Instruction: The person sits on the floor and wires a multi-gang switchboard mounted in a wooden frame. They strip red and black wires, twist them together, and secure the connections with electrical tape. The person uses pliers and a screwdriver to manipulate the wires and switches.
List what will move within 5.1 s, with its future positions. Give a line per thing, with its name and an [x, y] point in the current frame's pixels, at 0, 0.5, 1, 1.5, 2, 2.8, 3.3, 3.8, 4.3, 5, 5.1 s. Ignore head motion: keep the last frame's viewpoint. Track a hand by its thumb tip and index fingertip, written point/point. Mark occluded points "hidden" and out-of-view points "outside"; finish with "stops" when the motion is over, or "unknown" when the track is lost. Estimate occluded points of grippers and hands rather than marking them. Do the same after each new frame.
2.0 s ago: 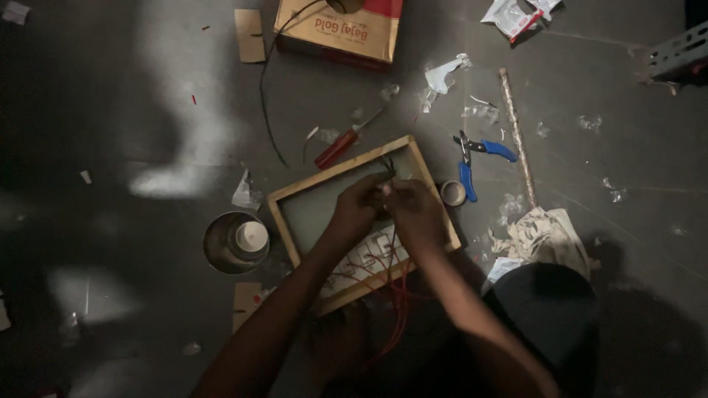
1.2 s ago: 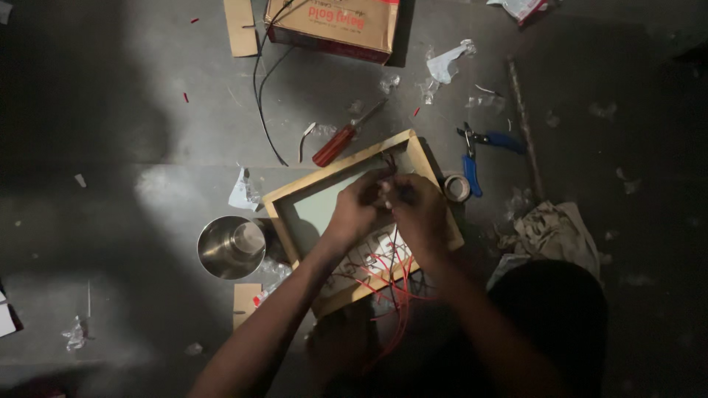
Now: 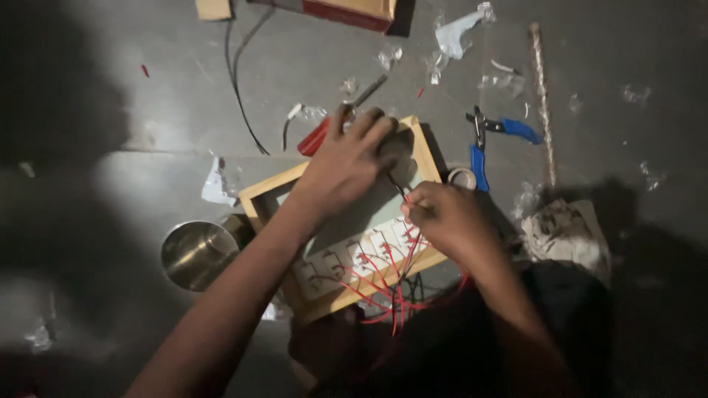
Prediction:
wooden-framed white switchboard: [345, 219] [345, 219] [359, 206] [373, 253] [483, 131] [502, 98] [557, 92] [597, 80] [577, 78] outside outside
bunch of red wires: [396, 287] [411, 275] [415, 280] [438, 303] [395, 222] [414, 202] [393, 224] [417, 172] [465, 201] [438, 131] [424, 110]
left hand: [388, 166]/[391, 148] [373, 185]/[401, 158] [357, 311]/[367, 257] [407, 306]/[399, 294] [435, 352]/[459, 313] [426, 234]/[416, 230] [365, 250]/[352, 261] [349, 236]/[324, 201] [475, 268]/[484, 217] [468, 171]/[468, 163] [497, 142]/[495, 128]
right hand: [405, 210]/[408, 205] [427, 189]/[433, 184] [431, 173]/[453, 157] [440, 195]/[448, 190] [516, 186]/[556, 151] [544, 173]/[575, 137] [583, 186]/[622, 142] [600, 177]/[642, 131] [593, 166]/[620, 129] outside outside

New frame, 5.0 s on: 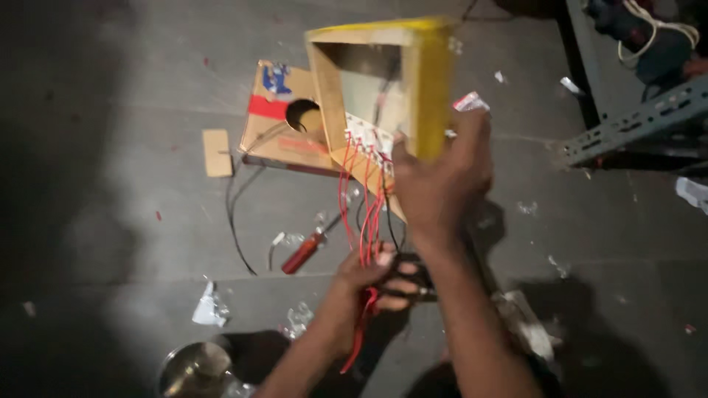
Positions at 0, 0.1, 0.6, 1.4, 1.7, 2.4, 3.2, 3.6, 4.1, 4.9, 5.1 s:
wooden-framed white switchboard: [382, 111] [323, 86] [255, 117] [244, 134] stops
blue-handled pliers: [413, 277] [413, 277] [413, 277] [413, 277] [413, 277] [413, 277] [413, 277] [413, 225] [355, 248] [317, 271] [309, 265]
bunch of red wires: [367, 238] [355, 223] [315, 229] [303, 238] [302, 237] [300, 230] [304, 235] [299, 239] [304, 234] [297, 240] [296, 239]
left hand: [393, 266]/[395, 258] [410, 242]/[409, 230] [295, 240]/[307, 230] [290, 248]/[295, 242] [286, 247]/[289, 234] [283, 248]/[294, 237] [291, 248]/[297, 241] [304, 266]/[300, 257] [319, 255]/[307, 262] [303, 249]/[305, 252] [303, 248]/[305, 254]
right hand: [402, 136]/[449, 120] [332, 131]/[363, 83] [215, 161]/[207, 119] [327, 251]/[321, 253] [327, 241]/[323, 245] [306, 243]/[309, 251] [328, 248]/[327, 248] [413, 237]/[444, 214] [370, 258]/[369, 231] [332, 299]/[333, 273] [325, 299]/[313, 278]

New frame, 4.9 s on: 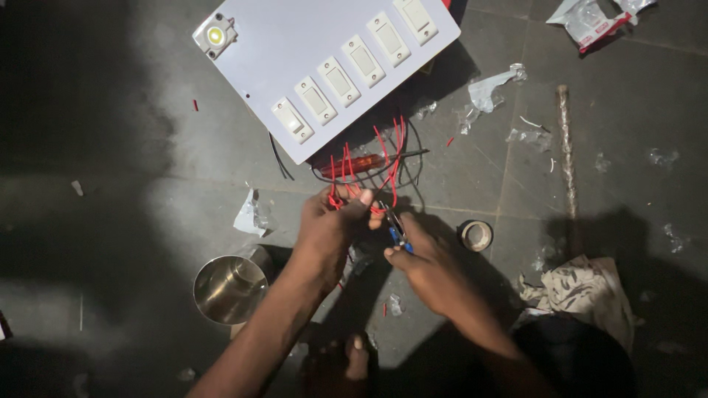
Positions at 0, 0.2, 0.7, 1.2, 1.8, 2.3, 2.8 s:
blue-handled pliers: [398, 233] [396, 230] [384, 243] [387, 243] [391, 234] [401, 267] [448, 180]
left hand: [368, 193]/[369, 196] [366, 191]/[367, 197] [354, 189]/[357, 195] [353, 188]/[355, 197] [352, 185]/[353, 191] [337, 218]/[339, 220] [376, 230]/[363, 223]
right hand: [389, 251]/[392, 221] [384, 250]/[371, 224] [379, 249]/[366, 238] [380, 253]/[365, 232] [381, 246]/[369, 214] [382, 273]/[392, 241] [430, 182]/[467, 157]

